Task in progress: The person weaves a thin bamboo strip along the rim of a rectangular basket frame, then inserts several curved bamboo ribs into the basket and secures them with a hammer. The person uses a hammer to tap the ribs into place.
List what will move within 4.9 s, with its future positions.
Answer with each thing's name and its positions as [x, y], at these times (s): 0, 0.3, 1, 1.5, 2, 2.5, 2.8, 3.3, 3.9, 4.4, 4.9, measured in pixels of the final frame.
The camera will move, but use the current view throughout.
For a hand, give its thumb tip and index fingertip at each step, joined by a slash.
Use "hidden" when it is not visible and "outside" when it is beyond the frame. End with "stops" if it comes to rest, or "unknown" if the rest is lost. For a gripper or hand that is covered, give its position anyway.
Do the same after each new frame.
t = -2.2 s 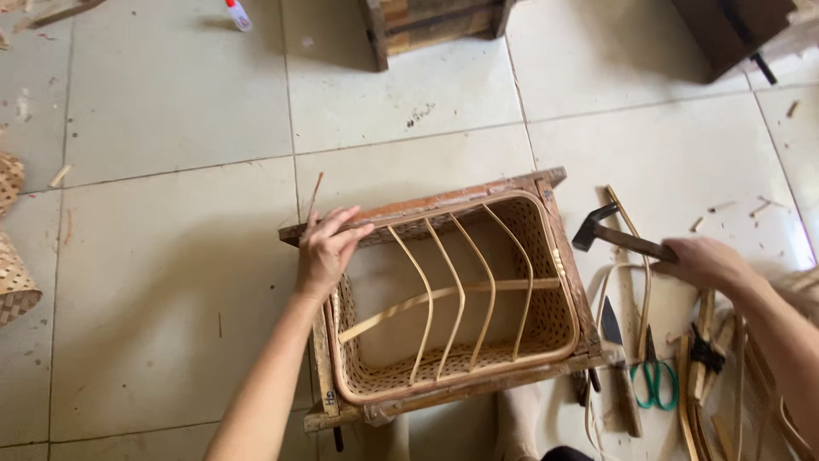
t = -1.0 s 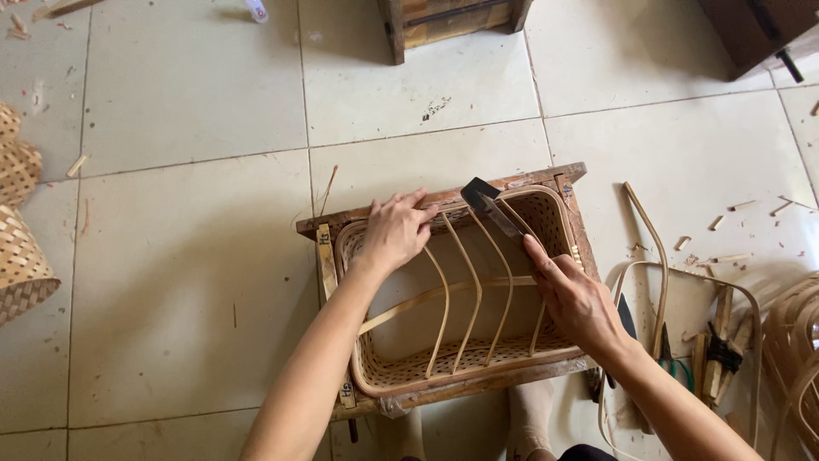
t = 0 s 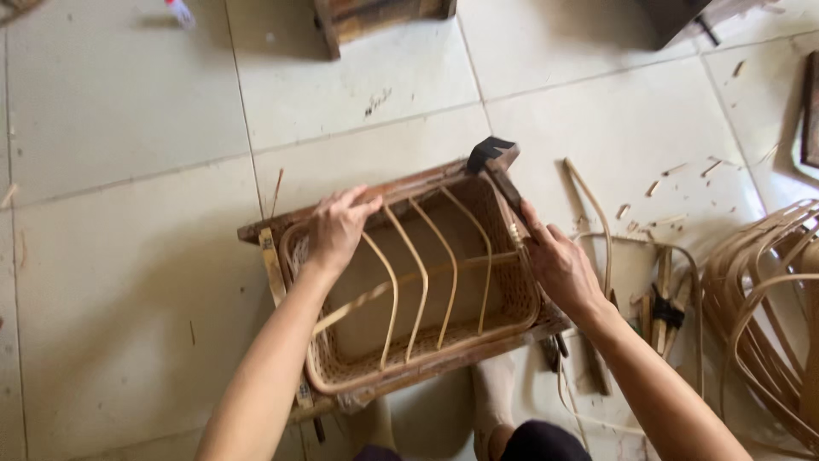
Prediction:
hammer with wooden handle: [511, 195] [550, 238] [572, 379] [517, 409] [471, 430] [424, 459] outside [327, 457] [414, 446] [371, 450] [395, 445]
woven bamboo basket in wooden frame: [407, 282] [406, 282] [402, 280] [417, 274] [425, 278] [432, 276] [436, 279] [438, 279] [435, 279] stops
left hand: [371, 204]/[375, 204] [374, 206]/[375, 207] [386, 404]/[390, 372] [392, 410]/[397, 375] [328, 386]/[307, 355] [312, 378]/[318, 357] [286, 368]/[306, 351] [270, 374]/[298, 350] [319, 383]/[315, 357] [301, 373]/[302, 355] [288, 370]/[305, 351]
right hand: [530, 241]/[530, 200] [565, 292]/[566, 248] [583, 427]/[590, 390] [572, 445]/[547, 402] [544, 430]/[508, 400] [514, 445]/[470, 411] [488, 445]/[426, 420] [458, 408]/[396, 400] [514, 430]/[464, 411] [489, 418]/[435, 403] [495, 422]/[443, 406]

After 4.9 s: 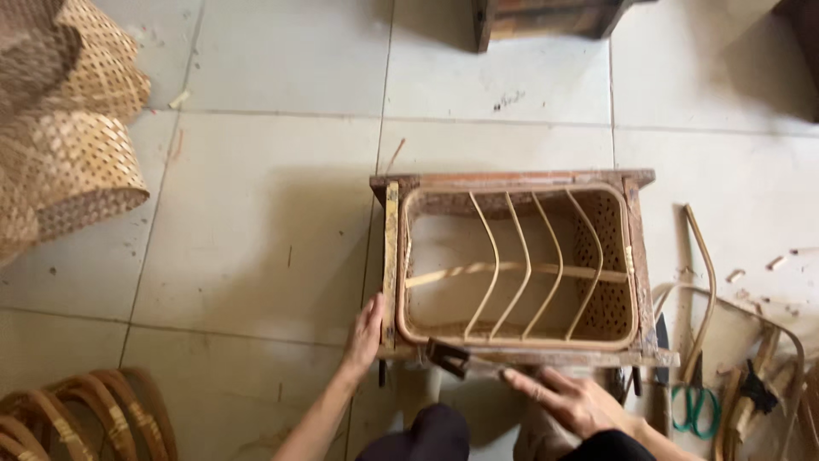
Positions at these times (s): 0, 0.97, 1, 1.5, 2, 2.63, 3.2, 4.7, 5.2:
hammer with wooden handle: [484, 368] [652, 275] [680, 258] [770, 250] [759, 251] [744, 266] stops
woven bamboo basket in wooden frame: [516, 266] [511, 271] [511, 271] [510, 276] [483, 278] [499, 265] [507, 221] [479, 271] [477, 291]
left hand: [381, 297]/[390, 292] [416, 258]/[371, 221] [420, 250]/[373, 212] [415, 238]/[382, 208] [356, 236]/[352, 223] [372, 253]/[373, 244] [374, 237]/[371, 224] [454, 217]/[436, 216] [439, 225]/[435, 235]
right hand: [552, 410]/[509, 375] [672, 326]/[691, 300] [694, 317]/[718, 292] [755, 280]/[782, 279] [748, 266]/[782, 258] [646, 265]/[644, 257] [639, 250]/[645, 227] [569, 318]/[569, 321] [454, 261]/[453, 253]

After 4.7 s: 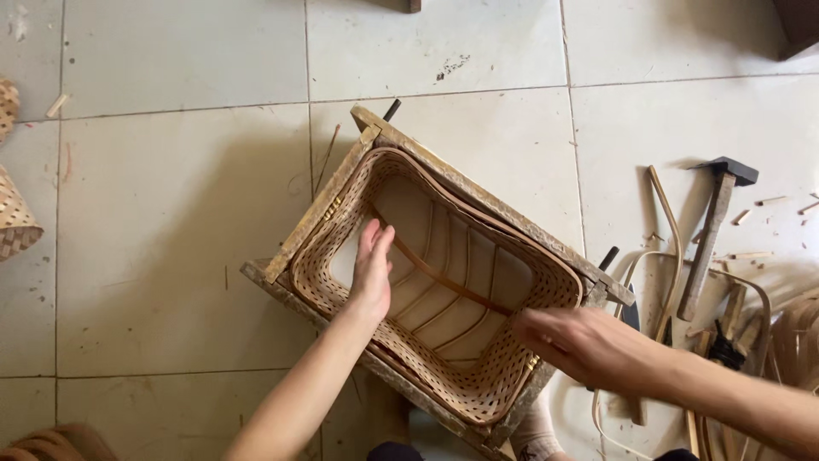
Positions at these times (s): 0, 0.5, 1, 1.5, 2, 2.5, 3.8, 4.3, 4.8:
woven bamboo basket in wooden frame: [433, 282] [438, 290] [450, 294] [443, 281] [447, 278] [448, 272] [436, 276] [448, 276] [448, 276]
knife with wooden handle: [631, 327] [631, 327] [631, 327] [631, 327] [631, 327] [631, 327] [631, 327] [655, 355] [642, 287]
left hand: [393, 229]/[378, 220] [385, 225]/[385, 229] [395, 232]/[391, 238] [513, 454]/[519, 362] [510, 442]/[520, 352] [410, 283]/[413, 266] [410, 278]/[410, 264] [464, 312]/[476, 303] [505, 352]/[502, 348]
right hand: [532, 343]/[533, 340] [409, 258]/[407, 248] [407, 241]/[391, 229] [500, 341]/[499, 332] [503, 343]/[503, 338] [503, 332]/[505, 331] [530, 266]/[515, 253] [651, 367]/[674, 351] [721, 348]/[684, 305]

